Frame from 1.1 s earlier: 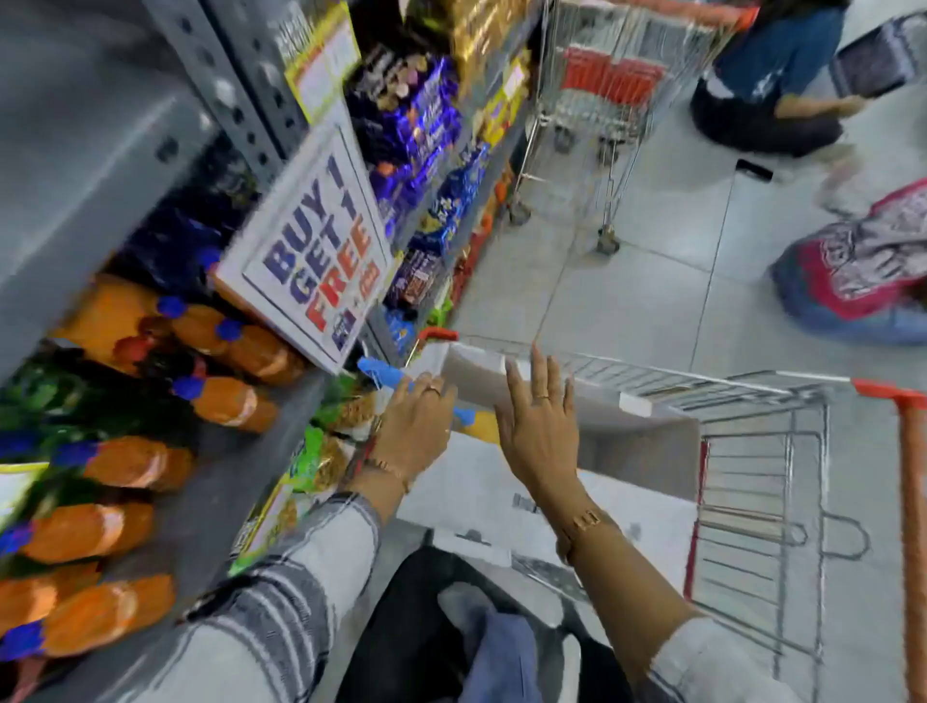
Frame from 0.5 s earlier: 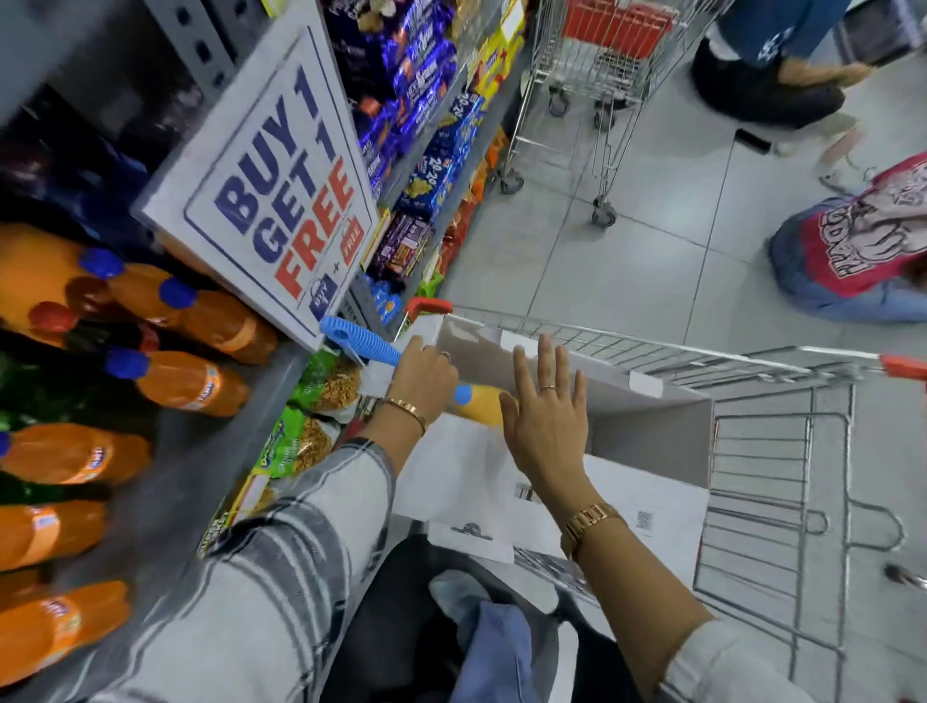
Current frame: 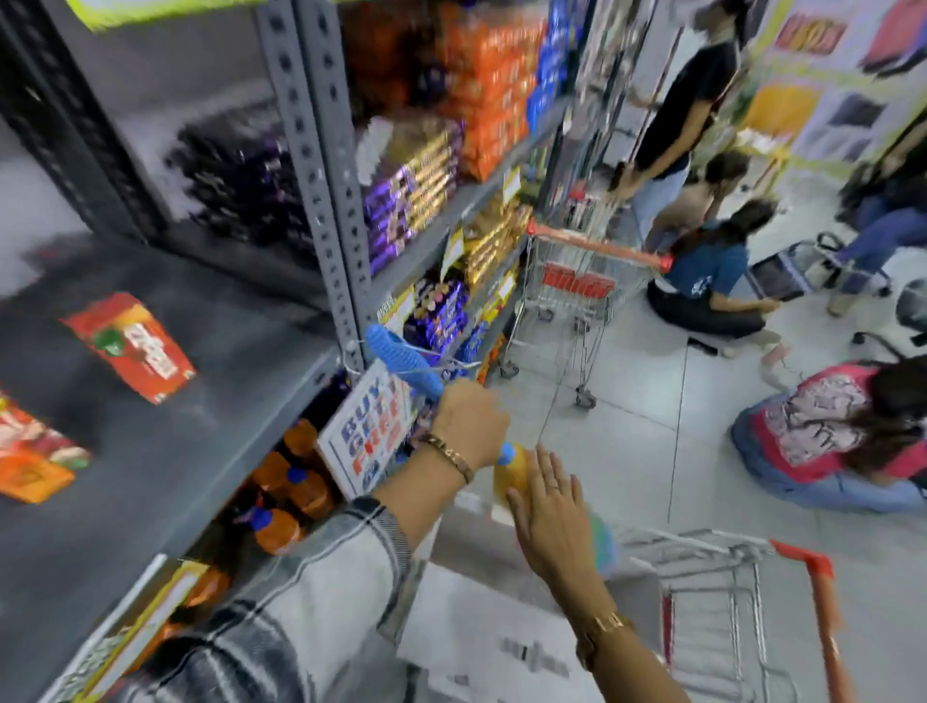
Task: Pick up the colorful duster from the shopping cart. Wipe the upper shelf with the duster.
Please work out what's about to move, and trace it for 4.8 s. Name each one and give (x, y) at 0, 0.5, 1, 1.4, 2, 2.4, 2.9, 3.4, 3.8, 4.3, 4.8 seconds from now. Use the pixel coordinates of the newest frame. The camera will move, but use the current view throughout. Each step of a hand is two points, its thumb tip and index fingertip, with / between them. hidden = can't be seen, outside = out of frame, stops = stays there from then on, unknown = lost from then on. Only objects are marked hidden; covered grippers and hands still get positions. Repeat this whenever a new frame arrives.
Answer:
rainbow duster with blue handle: (511, 473) (602, 147) hidden hidden hidden hidden hidden hidden hidden hidden hidden
left hand: (495, 421)/(486, 416) outside unknown
right hand: (513, 482)/(536, 442) (596, 205)/(610, 133) unknown

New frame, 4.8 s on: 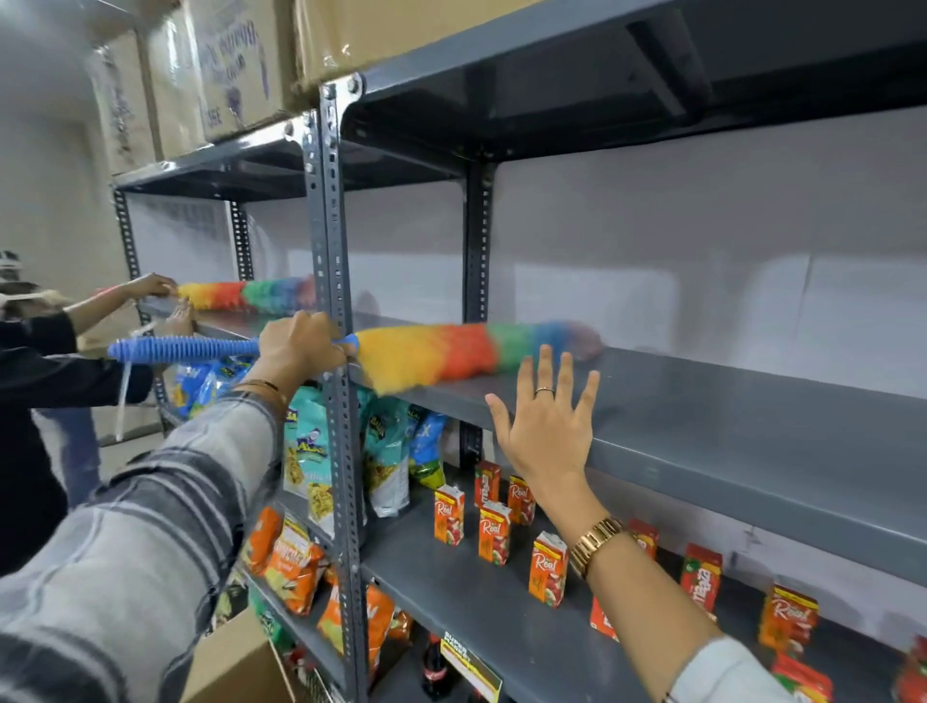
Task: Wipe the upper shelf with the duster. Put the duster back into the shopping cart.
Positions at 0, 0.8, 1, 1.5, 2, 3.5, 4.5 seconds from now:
rainbow duster with blue handle: (397, 357) (522, 358) (592, 391) (738, 383) outside hidden hidden
left hand: (350, 338)/(325, 336) (483, 347)/(464, 352) (532, 374)/(512, 381) (682, 366)/(654, 373) outside/(902, 420) unknown
right hand: (497, 395)/(539, 362) (541, 426)/(566, 381) (586, 418)/(616, 372) (755, 428)/(802, 386) outside unknown

